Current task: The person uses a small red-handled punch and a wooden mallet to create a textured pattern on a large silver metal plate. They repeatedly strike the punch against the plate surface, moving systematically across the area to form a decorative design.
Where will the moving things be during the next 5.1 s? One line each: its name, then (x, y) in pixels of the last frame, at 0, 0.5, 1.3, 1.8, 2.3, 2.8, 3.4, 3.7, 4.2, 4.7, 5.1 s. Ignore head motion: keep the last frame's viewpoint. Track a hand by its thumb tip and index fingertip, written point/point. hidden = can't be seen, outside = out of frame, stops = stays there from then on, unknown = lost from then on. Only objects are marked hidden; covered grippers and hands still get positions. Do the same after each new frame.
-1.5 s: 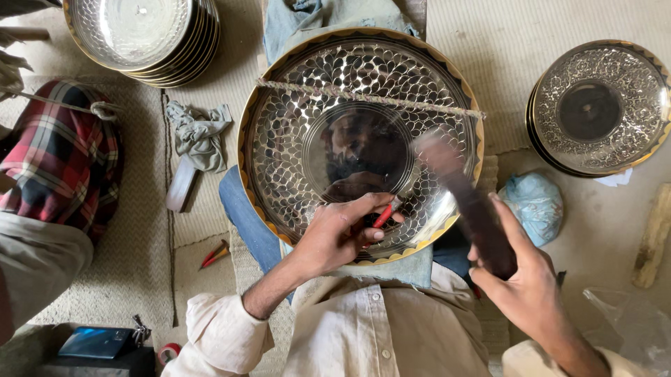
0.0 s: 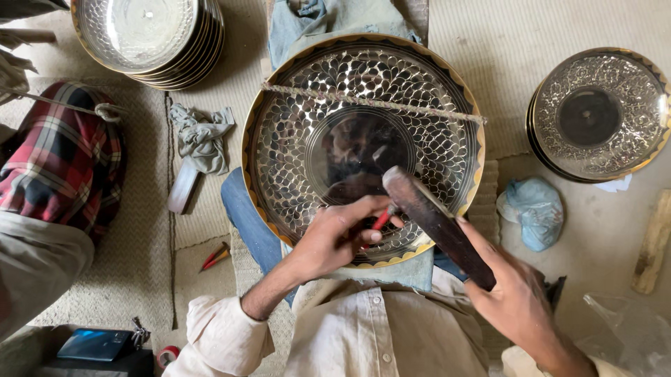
small red-handled punch: (383, 218) (380, 210) (380, 211) (377, 211) (377, 210) (379, 210) (359, 202) (363, 206) stops
dark wooden mallet: (442, 228) (576, 189) (444, 212) (442, 198) (457, 178) (439, 197) (497, 196) (517, 177) (440, 168) (430, 194) (434, 197)
left hand: (376, 236)/(392, 202) (374, 226)/(382, 196) (373, 227)/(384, 197) (373, 224)/(379, 193) (379, 226)/(381, 196) (378, 225)/(383, 193) (367, 214)/(358, 187) (366, 217)/(365, 190) (365, 216)/(364, 188) (362, 216)/(370, 184) (358, 217)/(374, 186)
right hand: (470, 276)/(469, 215) (492, 244)/(547, 195) (481, 245)/(479, 175) (475, 245)/(463, 175) (482, 241)/(474, 170) (471, 247)/(467, 179) (455, 237)/(482, 223) (482, 228)/(538, 185) (465, 221)/(458, 159) (473, 230)/(443, 171) (479, 229)/(463, 163)

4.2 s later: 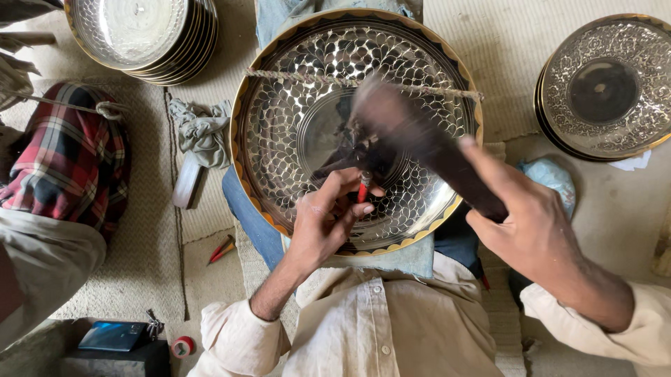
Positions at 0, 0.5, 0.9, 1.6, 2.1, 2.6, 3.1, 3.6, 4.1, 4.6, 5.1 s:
small red-handled punch: (363, 191) (363, 191) (364, 192) (366, 191) (368, 191) (369, 191) (369, 194) (371, 197) (372, 198) stops
dark wooden mallet: (438, 152) (429, 180) (434, 184) (440, 162) (480, 134) (480, 124) (433, 171) (439, 185) (445, 181) (449, 186) (491, 169)
left hand: (364, 205)/(361, 176) (360, 206)/(366, 172) (356, 206)/(371, 174) (360, 204)/(366, 177) (363, 203)/(371, 177) (362, 204)/(370, 177) (366, 206)/(371, 179) (356, 211)/(374, 180) (360, 211)/(378, 181) (370, 215)/(380, 182) (371, 215)/(382, 186)
right hand: (466, 207)/(457, 141) (476, 217)/(442, 155) (483, 215)/(463, 145) (478, 219)/(470, 148) (479, 219)/(473, 142) (472, 215)/(477, 135) (481, 217)/(481, 144) (471, 239)/(465, 167) (474, 240)/(484, 168) (475, 241)/(475, 171) (474, 237)/(486, 174)

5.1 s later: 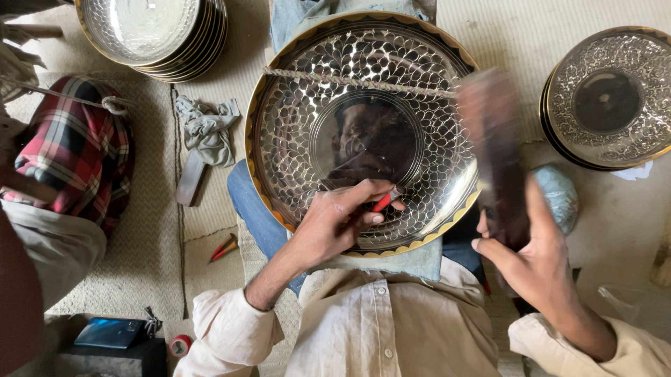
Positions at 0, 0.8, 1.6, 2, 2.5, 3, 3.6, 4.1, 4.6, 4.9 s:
small red-handled punch: (384, 202) (383, 205) (381, 208) (360, 177) (385, 205) (385, 206) (388, 208) (390, 207) (388, 210) (387, 212)
dark wooden mallet: (499, 173) (457, 192) (453, 215) (539, 246) (514, 233) (488, 220) (467, 209) (512, 202) (443, 213) (487, 208)
left hand: (380, 215)/(391, 186) (372, 218)/(392, 187) (361, 220)/(393, 192) (358, 198)/(366, 166) (377, 220)/(401, 193) (378, 221)/(403, 193) (374, 219)/(409, 196) (375, 216)/(405, 195) (365, 221)/(407, 202) (365, 221)/(403, 203)
right hand: (481, 239)/(494, 177) (487, 240)/(484, 180) (491, 256)/(494, 201) (465, 249)/(491, 241) (475, 264)/(520, 236) (465, 266)/(492, 224) (464, 256)/(491, 203) (464, 253)/(485, 208) (469, 252)/(490, 204) (472, 261)/(492, 205)

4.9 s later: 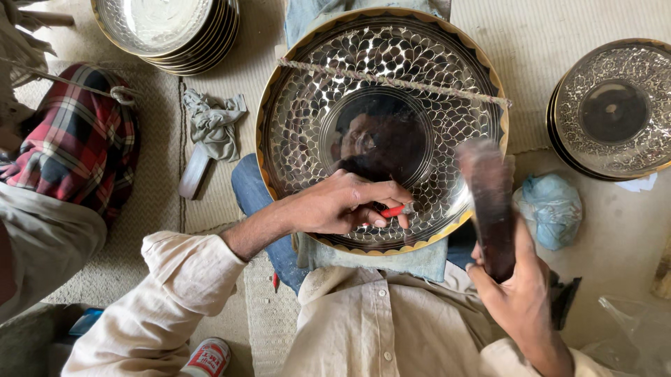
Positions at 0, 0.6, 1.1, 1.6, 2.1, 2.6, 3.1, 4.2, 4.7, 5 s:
small red-handled punch: (394, 212) (392, 215) (392, 213) (395, 211) (395, 212) (391, 205) (363, 180) (385, 184) stops
dark wooden mallet: (493, 212) (459, 234) (522, 234) (491, 228) (469, 230) (465, 229) (470, 204) (469, 181) (469, 183) (472, 157)
left hand: (371, 220)/(411, 202) (366, 221)/(412, 210) (374, 217)/(411, 204) (369, 218)/(412, 204) (369, 218)/(413, 204) (375, 211)/(409, 197) (372, 193)/(362, 169) (384, 194)/(386, 175) (377, 195)/(394, 174) (381, 191)/(388, 167)
right hand: (476, 265)/(499, 208) (480, 272)/(506, 223) (482, 268)/(546, 236) (474, 271)/(500, 229) (474, 269)/(504, 220) (473, 274)/(493, 222) (494, 243)/(504, 195) (517, 205)/(486, 156) (502, 206)/(481, 156) (501, 210)/(502, 145)

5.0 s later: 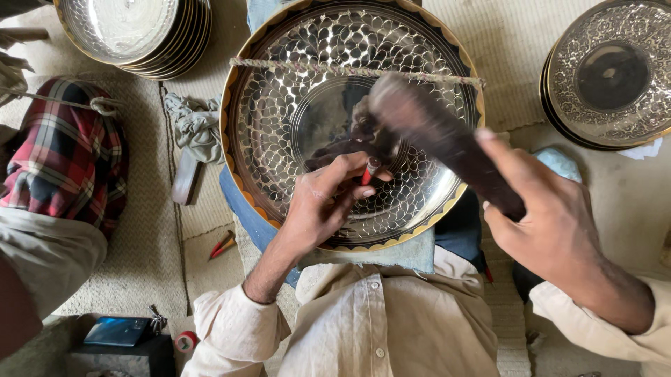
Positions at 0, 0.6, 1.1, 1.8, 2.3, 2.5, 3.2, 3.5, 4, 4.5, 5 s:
dark wooden mallet: (453, 147) (439, 170) (462, 135) (448, 139) (436, 160) (437, 167) (438, 154) (446, 145) (442, 142) (440, 150) (441, 168)
right hand: (488, 199)/(481, 133) (490, 199)/(451, 147) (489, 195)/(464, 138) (484, 193)/(471, 123) (490, 191)/(459, 138) (487, 197)/(468, 129) (491, 201)/(468, 135) (487, 201)/(475, 130) (482, 194)/(472, 124) (488, 193)/(478, 124) (491, 200)/(454, 140)

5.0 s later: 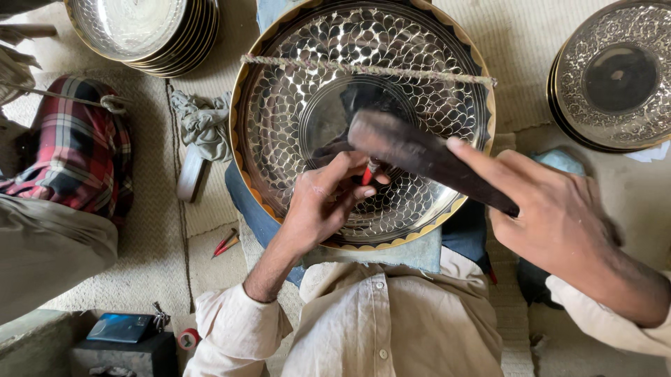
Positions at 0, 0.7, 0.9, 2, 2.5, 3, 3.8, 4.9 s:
dark wooden mallet: (446, 168) (441, 156) (446, 144) (440, 150) (440, 162) (448, 176) (443, 173) (462, 143)
right hand: (496, 200)/(460, 139) (489, 197)/(474, 126) (491, 193)/(478, 123) (483, 198)/(470, 125) (488, 201)/(466, 134) (489, 203)/(460, 141) (490, 208)/(465, 146) (485, 206)/(482, 134)

